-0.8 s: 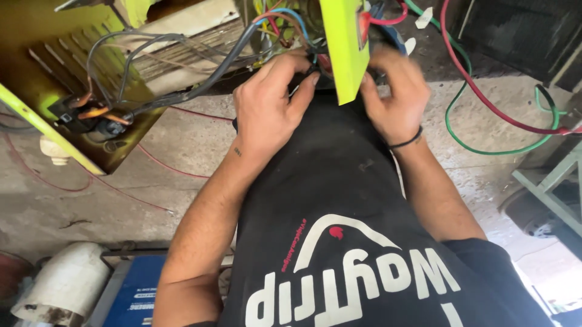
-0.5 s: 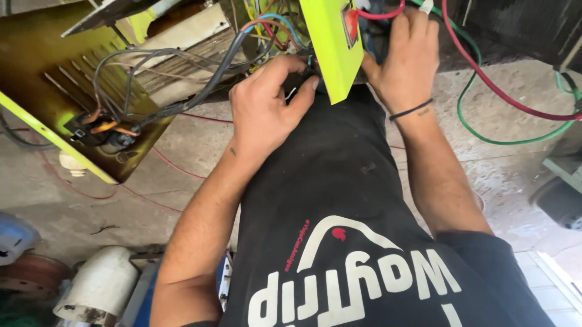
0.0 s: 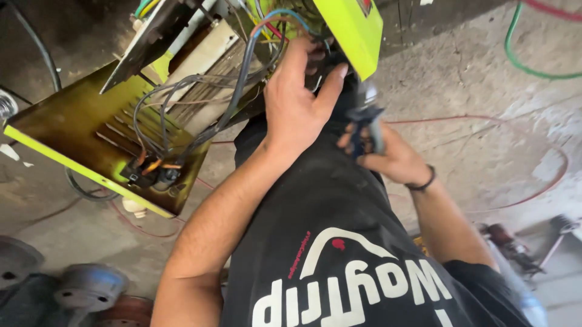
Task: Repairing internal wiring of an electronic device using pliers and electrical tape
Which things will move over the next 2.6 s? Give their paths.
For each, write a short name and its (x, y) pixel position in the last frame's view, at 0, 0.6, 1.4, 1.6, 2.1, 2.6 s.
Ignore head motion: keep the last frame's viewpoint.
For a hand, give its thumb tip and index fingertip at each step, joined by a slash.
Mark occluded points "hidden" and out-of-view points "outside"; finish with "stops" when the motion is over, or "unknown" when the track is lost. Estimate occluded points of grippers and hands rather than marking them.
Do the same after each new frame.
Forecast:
blue-grey handled pliers: (366, 123) (333, 99) (334, 84) (336, 85) (334, 80) (361, 79)
left hand: (341, 67)/(321, 53) (348, 63)/(323, 46) (349, 56)/(324, 35) (350, 56)/(325, 39) (349, 56)/(324, 38) (345, 64)/(322, 34)
right hand: (360, 156)/(350, 125) (310, 128)/(320, 93) (316, 117)/(320, 96) (317, 120)/(319, 102) (311, 124)/(312, 97) (350, 93)/(344, 64)

